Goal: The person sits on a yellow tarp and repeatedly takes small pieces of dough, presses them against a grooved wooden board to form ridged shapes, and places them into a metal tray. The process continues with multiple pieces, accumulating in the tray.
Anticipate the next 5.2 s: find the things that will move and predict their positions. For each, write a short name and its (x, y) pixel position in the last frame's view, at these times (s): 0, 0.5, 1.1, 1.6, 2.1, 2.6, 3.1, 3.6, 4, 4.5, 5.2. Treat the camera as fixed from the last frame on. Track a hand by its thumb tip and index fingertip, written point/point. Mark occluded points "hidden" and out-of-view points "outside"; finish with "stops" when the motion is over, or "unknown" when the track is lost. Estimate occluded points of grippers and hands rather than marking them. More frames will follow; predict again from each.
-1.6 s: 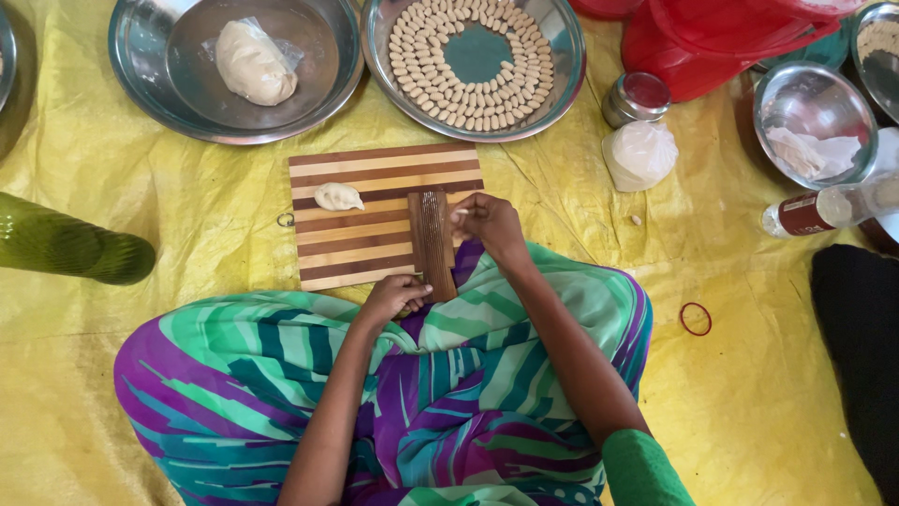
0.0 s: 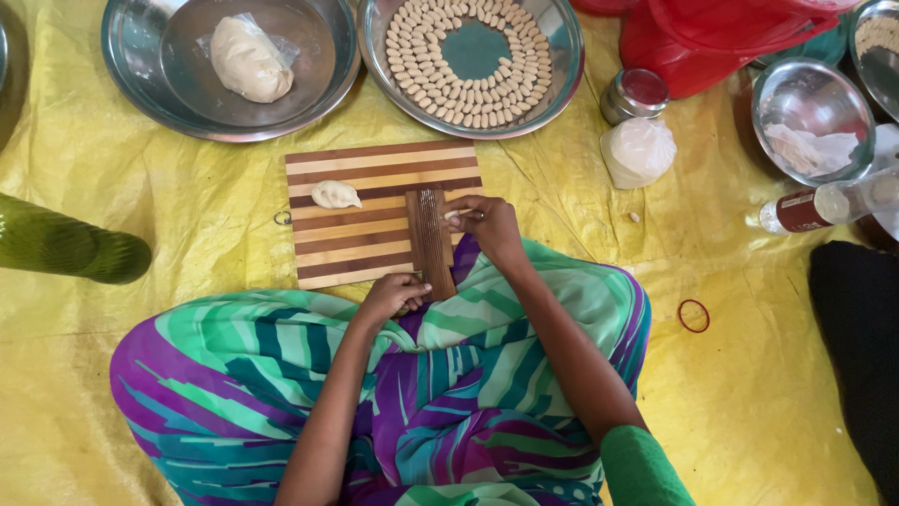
small dough piece: (451, 214) (451, 214) (453, 216) (431, 230) (427, 226) (428, 209) (426, 209) (422, 204) (423, 198) (449, 171) (526, 98)
left hand: (429, 286)/(423, 295) (428, 287)/(422, 296) (429, 286)/(423, 296) (427, 277)/(423, 295) (433, 281)/(428, 302) (429, 281)/(423, 302) (429, 283)/(424, 304) (430, 284)/(425, 305) (429, 283)/(424, 304) (435, 293)/(420, 311) (433, 107)/(405, 116)
right hand: (450, 217)/(446, 208) (449, 218)/(448, 209) (447, 226)/(448, 214) (425, 239)/(431, 227) (425, 236)/(437, 212) (430, 193)/(442, 187) (435, 214)/(441, 206) (425, 201)/(424, 194) (431, 193)/(428, 189) (459, 167)/(451, 164) (537, 99)/(534, 92)

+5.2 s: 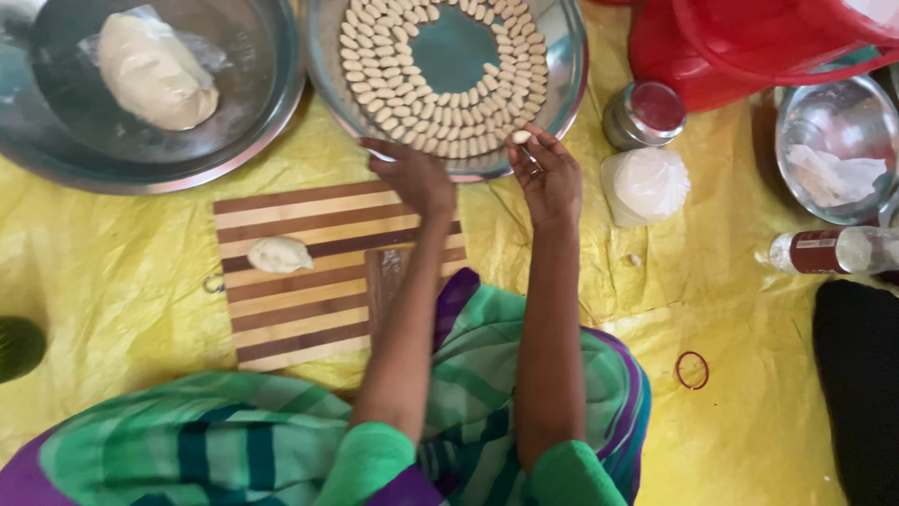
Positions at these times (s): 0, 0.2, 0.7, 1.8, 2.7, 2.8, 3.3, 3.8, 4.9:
small dough piece: (521, 136) (527, 141) (519, 141) (456, 114) hidden hidden hidden hidden hidden
metal tray of ridged dough shapes: (447, 53) (445, 75) (455, 78) (463, 91) stops
left hand: (399, 142)/(362, 147) (333, 115)/(279, 118) (336, 107)/(327, 106) (306, 324)/(318, 316) (361, 349)/(370, 343) (374, 364)/(385, 362) (303, 336)/(298, 286) (300, 327)/(296, 282) (295, 326)/(303, 281)
right hand: (535, 141)/(530, 127) (541, 147)/(537, 132) (532, 147)/(526, 133) (456, 112)/(459, 106) (313, 272)/(314, 252) (307, 282)/(311, 258) (315, 286)/(313, 276) (319, 292)/(315, 282) (311, 295)/(311, 287)

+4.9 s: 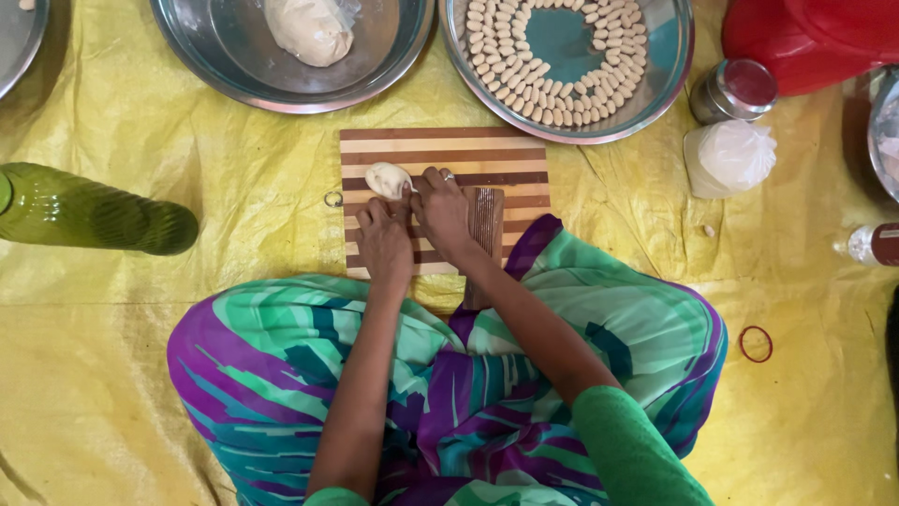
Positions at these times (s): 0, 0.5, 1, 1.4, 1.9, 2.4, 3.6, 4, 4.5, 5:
grooved wooden board: (486, 240) (486, 240) (472, 246) stops
small dough piece: (413, 191) (490, 224) (511, 234) (506, 235) (508, 233) (510, 236) (505, 232) (508, 225) (509, 228) (513, 221)
left hand: (398, 223)/(408, 187) (394, 208)/(391, 201) (460, 277)/(447, 281) (459, 279)/(457, 285) stops
right hand: (415, 196)/(416, 190) (502, 229)/(496, 227) (511, 236)/(507, 229) (508, 236)/(502, 229) (506, 235)/(498, 221) (509, 225)/(506, 231) (503, 228)/(504, 223) (507, 224)/(503, 223) (503, 228)/(502, 221) (510, 221)/(504, 220)

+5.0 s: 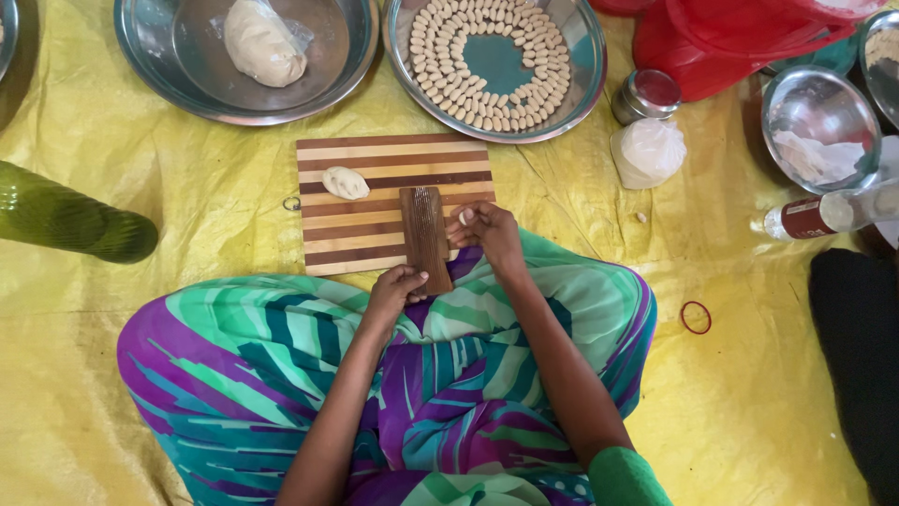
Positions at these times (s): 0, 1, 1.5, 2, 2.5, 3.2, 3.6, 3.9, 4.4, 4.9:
small dough piece: (466, 216) (461, 221) (463, 222) (463, 221) (463, 223) (462, 223) (462, 222) (455, 223) (425, 227) (423, 210)
right hand: (464, 216)/(459, 216) (457, 219)/(453, 217) (460, 226)/(456, 214) (459, 223)/(456, 213) (458, 221)/(459, 219) (461, 219)/(458, 218) (459, 219)/(459, 220) (452, 225)/(452, 220) (423, 232)/(426, 221) (430, 190)/(433, 186)

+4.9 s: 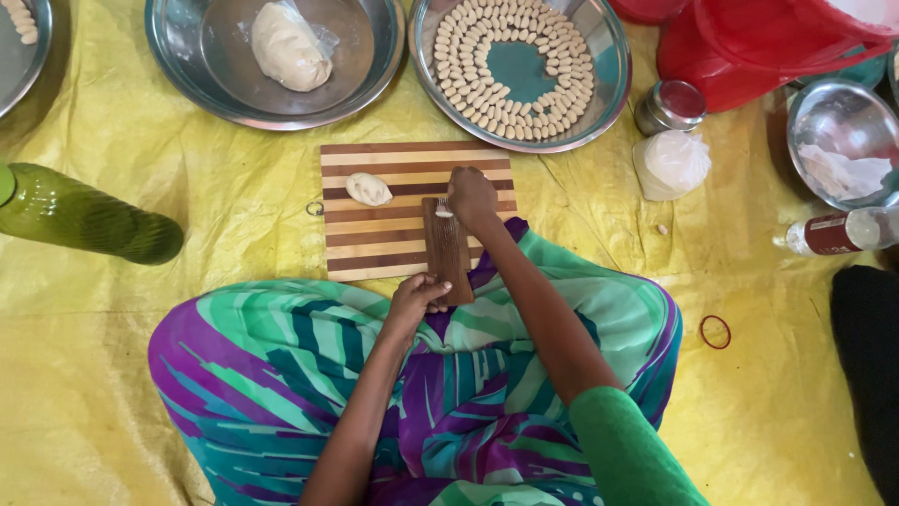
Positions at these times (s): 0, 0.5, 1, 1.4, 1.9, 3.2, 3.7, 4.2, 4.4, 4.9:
small dough piece: (444, 212) (445, 203) (441, 200) (455, 182) (527, 80) hidden hidden hidden hidden hidden
right hand: (451, 192)/(455, 189) (456, 207)/(458, 199) (447, 199)/(447, 193) (468, 182)/(463, 177) (537, 76)/(535, 72) (395, 199)/(396, 183) (384, 202)/(393, 195) (396, 210)/(386, 194) (393, 204)/(395, 199) (398, 207)/(394, 199)

